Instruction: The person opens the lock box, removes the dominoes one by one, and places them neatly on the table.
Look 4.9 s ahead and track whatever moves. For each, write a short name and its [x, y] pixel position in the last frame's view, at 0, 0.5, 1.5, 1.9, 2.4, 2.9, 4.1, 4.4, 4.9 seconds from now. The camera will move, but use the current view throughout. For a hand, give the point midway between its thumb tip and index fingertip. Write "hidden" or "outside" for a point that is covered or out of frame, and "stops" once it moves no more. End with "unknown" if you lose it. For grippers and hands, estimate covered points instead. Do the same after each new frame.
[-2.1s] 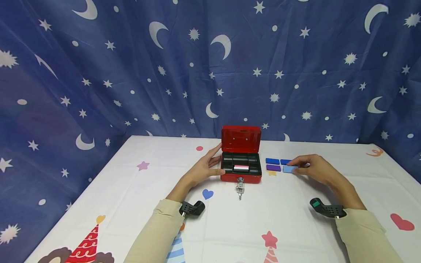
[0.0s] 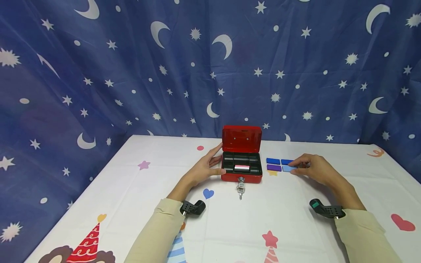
right hand: [290, 169] [290, 169] [286, 155] [278, 152] [270, 152] [261, 155] [244, 168] stops

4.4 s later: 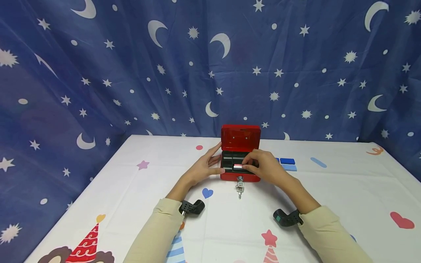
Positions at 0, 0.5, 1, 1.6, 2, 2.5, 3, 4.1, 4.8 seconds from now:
white domino: [239, 167] [239, 167] [239, 167] [239, 166] [240, 163] [244, 161] [244, 161] [273, 162] [275, 173]
right hand: [242, 168] [242, 168] [241, 169] [242, 169] [242, 164] [246, 162] [246, 162] [276, 163] [277, 174]

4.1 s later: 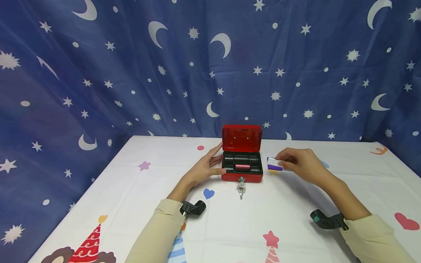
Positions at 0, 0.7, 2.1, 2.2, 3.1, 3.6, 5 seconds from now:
white domino: [274, 162] [276, 174] [275, 174] [275, 173] [275, 173] [275, 173] hidden
right hand: [277, 164] [278, 174] [278, 176] [279, 176] [278, 175] [278, 175] [258, 162]

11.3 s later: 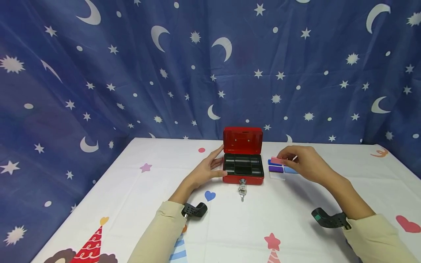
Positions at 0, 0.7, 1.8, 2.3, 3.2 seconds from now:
pink domino: [278, 161] [290, 168] [296, 178] stops
right hand: [279, 161] [292, 168] [297, 178] stops

